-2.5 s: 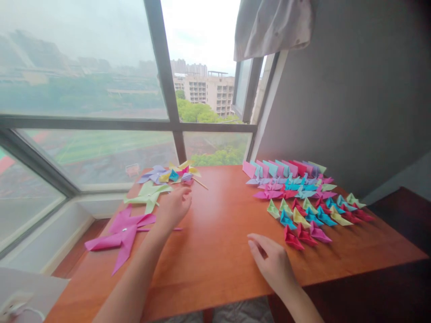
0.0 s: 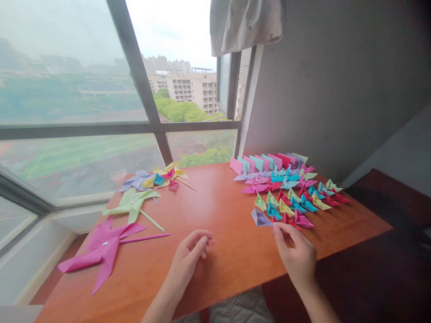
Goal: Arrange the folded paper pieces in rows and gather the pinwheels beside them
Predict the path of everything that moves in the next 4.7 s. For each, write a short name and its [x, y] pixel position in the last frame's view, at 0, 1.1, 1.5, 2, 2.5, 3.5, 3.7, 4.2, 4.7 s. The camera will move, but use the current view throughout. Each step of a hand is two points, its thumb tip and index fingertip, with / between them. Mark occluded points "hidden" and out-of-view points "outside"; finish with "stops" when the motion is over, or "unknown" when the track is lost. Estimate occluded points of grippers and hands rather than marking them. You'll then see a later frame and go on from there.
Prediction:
lavender paper boat: [261, 218] [314, 218] stops
pink paper boat: [174, 187] [174, 187] [174, 187] [174, 187] [174, 187] [216, 228] [223, 241] [224, 238] [321, 209]
left hand: [209, 238]/[212, 239] [212, 239]/[214, 239] [212, 239]/[213, 239] [211, 239]/[214, 239] [176, 194]/[177, 193] [202, 228]/[209, 230] [210, 242]/[217, 245] [209, 245]/[216, 235] [212, 246]/[217, 242]
right hand: [278, 229]/[275, 227] [326, 227]/[325, 223] [325, 226]/[327, 221] [310, 225]/[312, 219] [237, 237]/[232, 235] [238, 235]/[233, 232] [236, 237]/[232, 237] [237, 237]/[233, 240] [340, 216]/[340, 215]

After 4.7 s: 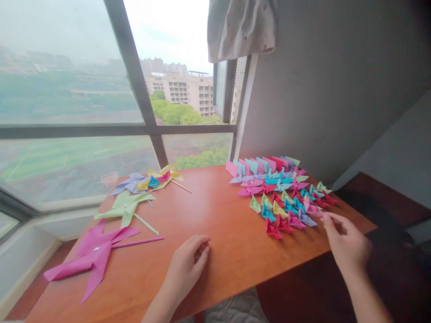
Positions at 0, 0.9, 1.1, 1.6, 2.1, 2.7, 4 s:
left hand: [208, 248]/[213, 245] [208, 248]/[213, 246] [207, 248]/[212, 245] [207, 248]/[212, 245] [208, 248]/[213, 246] [208, 249]/[214, 248] [137, 186]/[141, 184]
right hand: [330, 217]/[330, 216] [324, 222]/[324, 220] [326, 222]/[326, 220] [324, 221]/[326, 218] [324, 221]/[325, 219] [329, 221]/[330, 217] [231, 238]/[225, 236]

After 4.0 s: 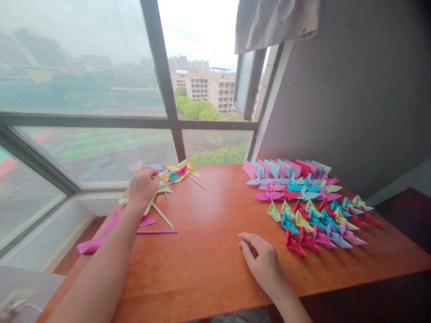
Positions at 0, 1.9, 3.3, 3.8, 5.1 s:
yellow paper boat: hidden [388, 235] [371, 236] stops
blue paper boat: [172, 177] [172, 177] [172, 177] [172, 177] [194, 190]
left hand: [156, 177]/[160, 175] [216, 250]/[220, 248] [215, 251]/[220, 248] [194, 211]/[198, 208] [184, 198]/[188, 197]
right hand: [245, 243]/[238, 239] [405, 249]/[402, 246] [328, 227]/[327, 223] [244, 240]/[238, 239] [244, 239]/[239, 238]

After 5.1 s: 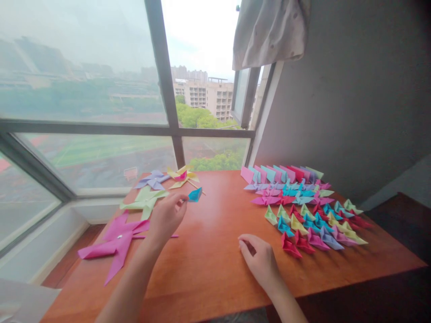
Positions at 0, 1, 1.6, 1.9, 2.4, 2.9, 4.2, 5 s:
blue paper boat: [195, 195] [225, 249] [225, 247] [262, 231] [376, 232] [365, 232] stops
left hand: [186, 202]/[189, 202] [213, 250]/[217, 250] [211, 247]/[214, 247] [212, 247]/[215, 244] [212, 248]/[216, 246] [212, 249]/[215, 246] [212, 248]/[216, 248] [179, 195]/[180, 192]
right hand: [243, 242]/[238, 242] [238, 250]/[234, 251] [240, 245]/[235, 247] [281, 240]/[275, 239] [393, 246]/[390, 245] [380, 244]/[379, 243] [382, 241]/[381, 240] [250, 236]/[243, 232]

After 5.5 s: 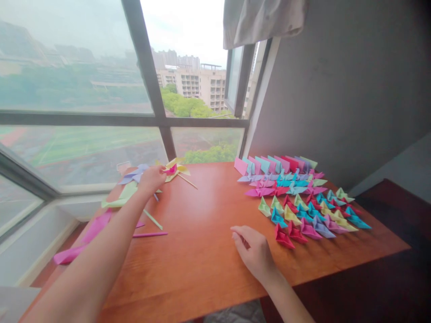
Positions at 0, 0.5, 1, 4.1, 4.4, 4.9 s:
magenta paper boat: [170, 170] [175, 171] [221, 225] [368, 218] stops
left hand: [164, 174]/[166, 170] [167, 175]/[171, 174] [208, 226]/[216, 227] [207, 245]/[212, 243] [207, 246]/[213, 244] [206, 250]/[214, 250]
right hand: [237, 235]/[230, 233] [238, 232]/[231, 230] [239, 231]/[235, 224] [396, 217]/[391, 220] [352, 206]/[346, 201] [218, 243]/[211, 242]

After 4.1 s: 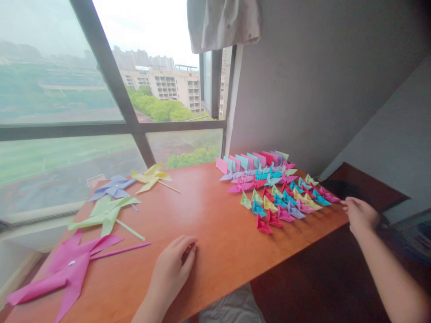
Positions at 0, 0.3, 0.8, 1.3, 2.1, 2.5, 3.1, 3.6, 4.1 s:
yellow paper pinwheel: [152, 178] [152, 178] [152, 178] [152, 178] [159, 186] [145, 208] [186, 205] [190, 207] [190, 207]
left hand: [193, 249]/[198, 246] [193, 250]/[199, 247] [192, 254]/[200, 252] [189, 252]/[196, 247] [184, 245]/[191, 239] [175, 235]/[180, 239] [197, 250]/[198, 260] stops
right hand: [347, 194]/[344, 197] [313, 190]/[309, 186] [204, 244]/[197, 245] [179, 201]/[182, 198] [192, 216]/[189, 217] [188, 251]/[184, 257] [190, 202]/[191, 200] [191, 206]/[189, 203] [192, 205]/[191, 203]

